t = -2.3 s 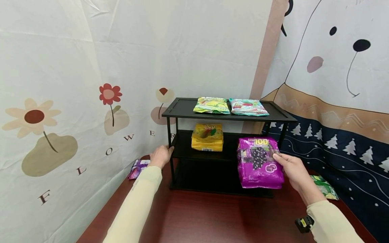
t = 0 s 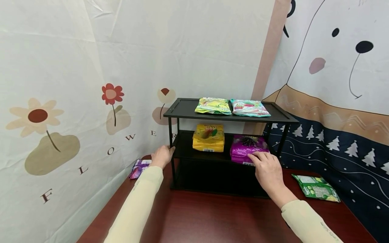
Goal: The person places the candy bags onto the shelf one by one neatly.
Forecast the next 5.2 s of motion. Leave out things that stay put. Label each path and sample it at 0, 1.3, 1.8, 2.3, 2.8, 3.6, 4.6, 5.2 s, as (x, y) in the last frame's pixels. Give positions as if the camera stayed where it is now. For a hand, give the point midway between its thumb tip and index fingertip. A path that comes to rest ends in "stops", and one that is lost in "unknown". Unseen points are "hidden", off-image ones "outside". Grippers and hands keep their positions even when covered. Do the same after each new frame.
large purple gummy candy bag: (249, 149) (250, 147) (248, 145) (247, 144) stops
right hand: (248, 159) (242, 164) (239, 165) (237, 165) (235, 164) (236, 160) (255, 179) (285, 188)

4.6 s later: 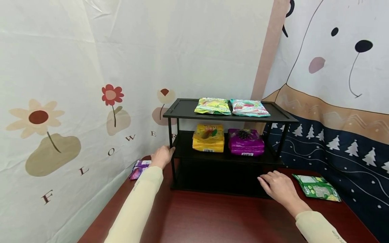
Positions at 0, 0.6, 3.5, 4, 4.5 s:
green Fox's candy bag: (317, 187) (317, 187) (308, 191) hidden hidden
right hand: (255, 179) (285, 188) (318, 205) unknown

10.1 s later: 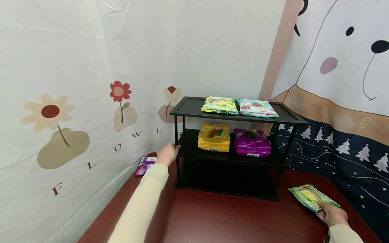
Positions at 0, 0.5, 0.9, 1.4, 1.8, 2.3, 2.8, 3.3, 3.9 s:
green Fox's candy bag: (312, 198) (312, 196) (312, 194) (315, 183) (318, 181) (309, 179) (295, 179) (279, 183) (268, 186)

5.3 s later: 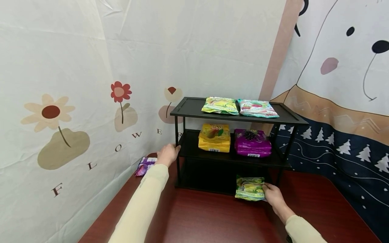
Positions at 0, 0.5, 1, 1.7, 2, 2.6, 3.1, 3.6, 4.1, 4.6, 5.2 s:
green Fox's candy bag: (250, 188) (250, 188) (251, 187) (251, 183) (250, 181) (249, 178) stops
right hand: (259, 184) (247, 196) (242, 205) (241, 199) (240, 197) (240, 197) (245, 190) (247, 186) (260, 170) (280, 160) (283, 155)

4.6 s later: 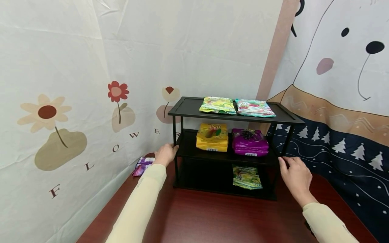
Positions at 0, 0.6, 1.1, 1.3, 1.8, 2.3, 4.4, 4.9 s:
small purple candy bag: (143, 166) (143, 166) (143, 166) (143, 166) (143, 166) (143, 166) hidden (155, 181)
left hand: (171, 145) (171, 146) (171, 145) (170, 145) (167, 147) (159, 157) unknown

